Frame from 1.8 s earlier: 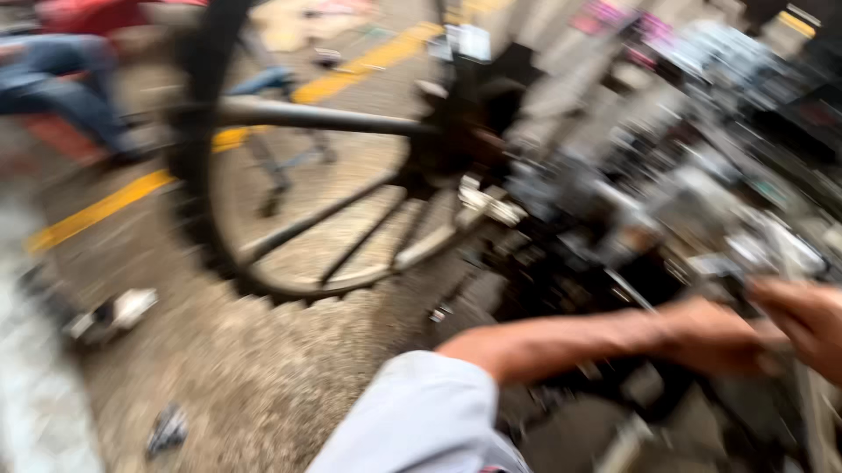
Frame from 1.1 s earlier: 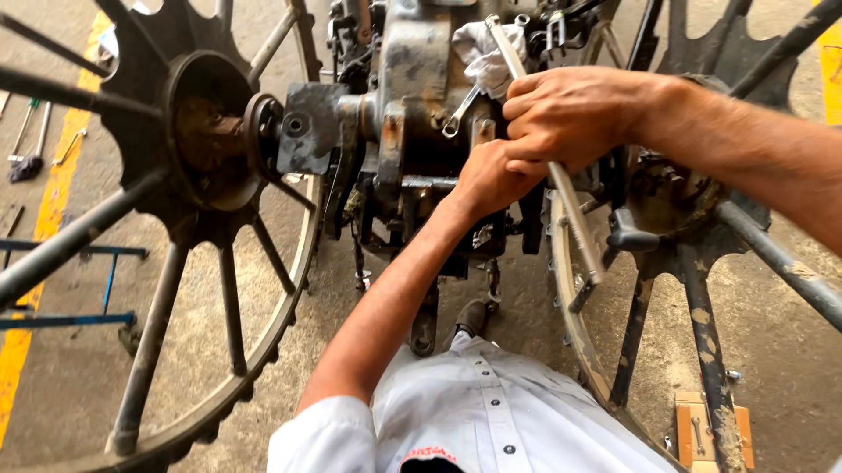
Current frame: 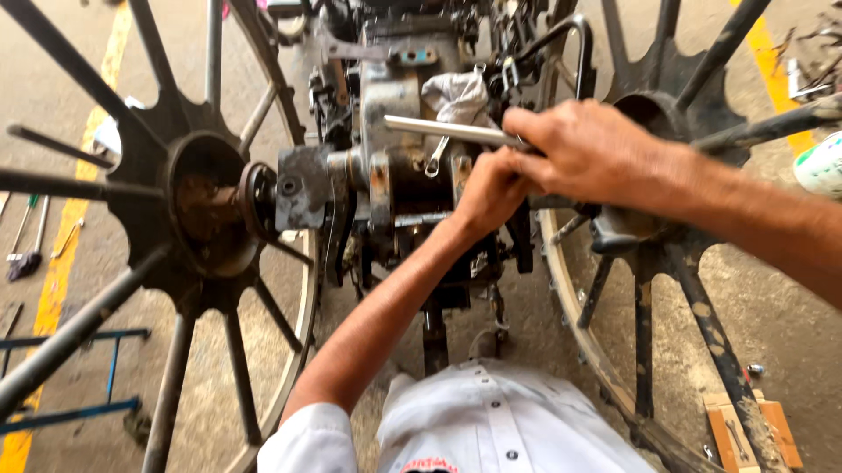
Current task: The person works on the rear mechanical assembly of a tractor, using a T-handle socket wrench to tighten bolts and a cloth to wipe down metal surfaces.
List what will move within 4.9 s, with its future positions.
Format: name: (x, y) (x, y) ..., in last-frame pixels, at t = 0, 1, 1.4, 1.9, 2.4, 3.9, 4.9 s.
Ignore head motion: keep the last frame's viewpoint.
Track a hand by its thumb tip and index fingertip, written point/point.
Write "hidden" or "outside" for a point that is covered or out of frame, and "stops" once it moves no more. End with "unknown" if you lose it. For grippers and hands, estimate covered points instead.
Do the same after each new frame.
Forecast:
T-handle socket wrench: (507, 139) (522, 158) (510, 144) (527, 150) (522, 153) (524, 152) (522, 166)
left hand: (539, 179)/(539, 175) (539, 178)/(532, 173) (514, 176)/(507, 155) (416, 96)/(434, 96) (411, 85)/(437, 84) (469, 49)/(490, 61) (467, 183)/(466, 176)
right hand: (507, 158)/(526, 151) (521, 173)/(526, 167) (514, 168)/(523, 159) (563, 172)/(583, 169) (556, 175)/(598, 190) (503, 158)/(534, 148) (513, 176)/(524, 166)

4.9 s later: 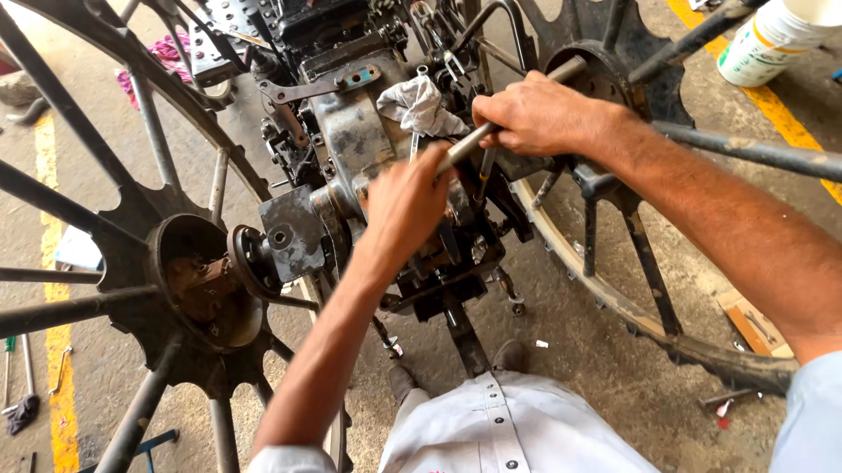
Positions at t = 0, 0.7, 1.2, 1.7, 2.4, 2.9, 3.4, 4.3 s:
T-handle socket wrench: (489, 131) (482, 115) (471, 113) (472, 111) (468, 105) (469, 99) (471, 90) (500, 94)
bent black lever with knob: (524, 46) (516, 69) outside outside outside outside outside hidden
left hand: (445, 163)/(441, 158) (462, 134)/(446, 143) (456, 132)/(438, 144) (455, 132)/(437, 147) (452, 126)/(435, 142) (451, 119)/(436, 132) (455, 114)/(437, 124) (457, 112)/(438, 132)
right hand: (484, 143)/(491, 131) (607, 134)/(586, 139) outside/(618, 5) outside outside outside outside (523, 105)/(567, 89)

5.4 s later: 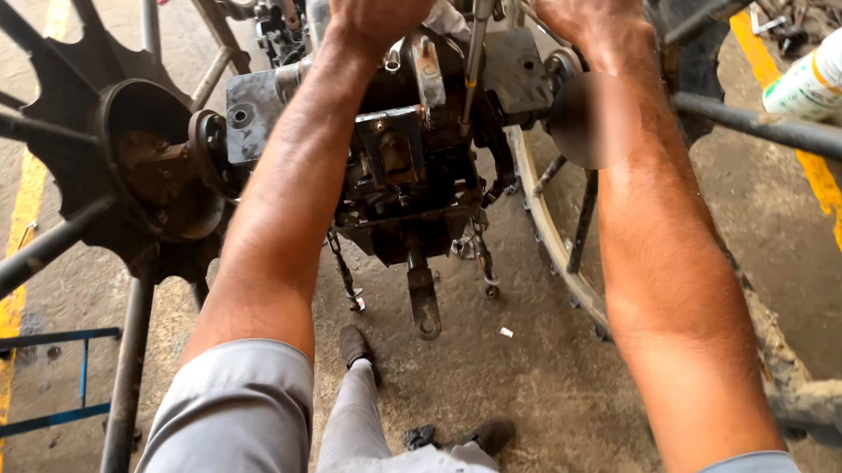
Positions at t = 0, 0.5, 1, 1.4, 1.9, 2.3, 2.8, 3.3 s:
T-handle socket wrench: hidden hidden outside outside outside outside (230, 67) (255, 69)

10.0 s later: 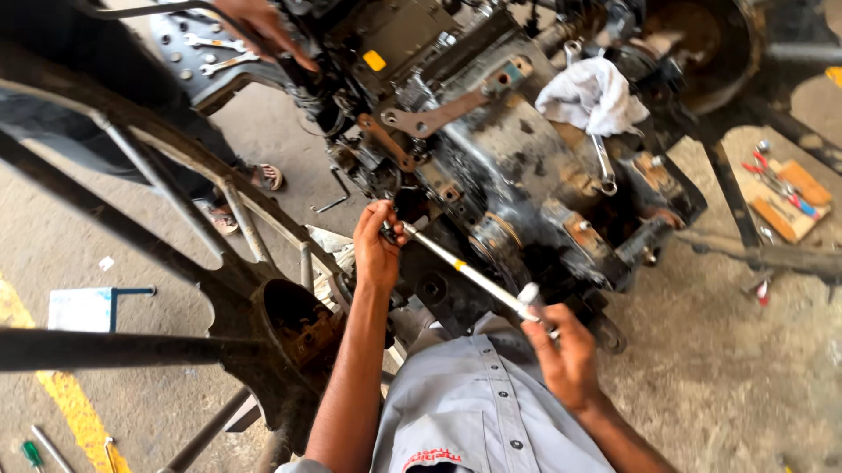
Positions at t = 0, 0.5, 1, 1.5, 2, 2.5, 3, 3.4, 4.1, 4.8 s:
T-handle socket wrench: (507, 297) (464, 311) (450, 303) (447, 307) (433, 298) (315, 220) stops
small dark bolt: (388, 233) hidden hidden hidden hidden hidden (650, 411) (656, 388) hidden hidden
left hand: (381, 206)/(389, 203) (427, 221)/(429, 216) (434, 228)/(430, 220) (448, 233)/(447, 225) (411, 230)/(412, 224) (587, 291)/(582, 286) (682, 407)/(678, 413) (689, 404)/(677, 408) outside outside
right hand: (530, 323)/(530, 312) (478, 333)/(476, 313) (484, 336)/(467, 313) (476, 345)/(459, 320) (462, 350)/(474, 308) (563, 383)/(582, 345) outside outside outside outside

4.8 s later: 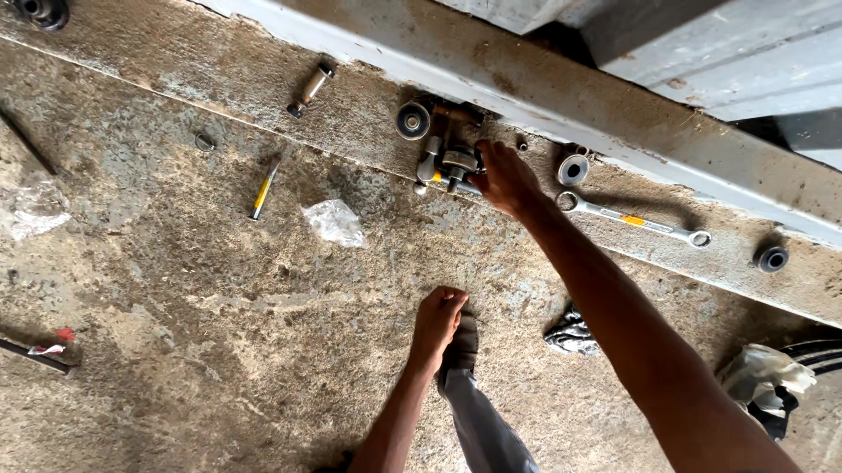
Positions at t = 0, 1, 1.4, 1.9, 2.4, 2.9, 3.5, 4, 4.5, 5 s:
small metal fitting: (479, 160) (380, 453) outside outside hidden hidden hidden hidden hidden hidden
left hand: (463, 296)/(467, 301) outside outside unknown
right hand: (469, 182)/(477, 148) (392, 439)/(382, 432) outside outside unknown

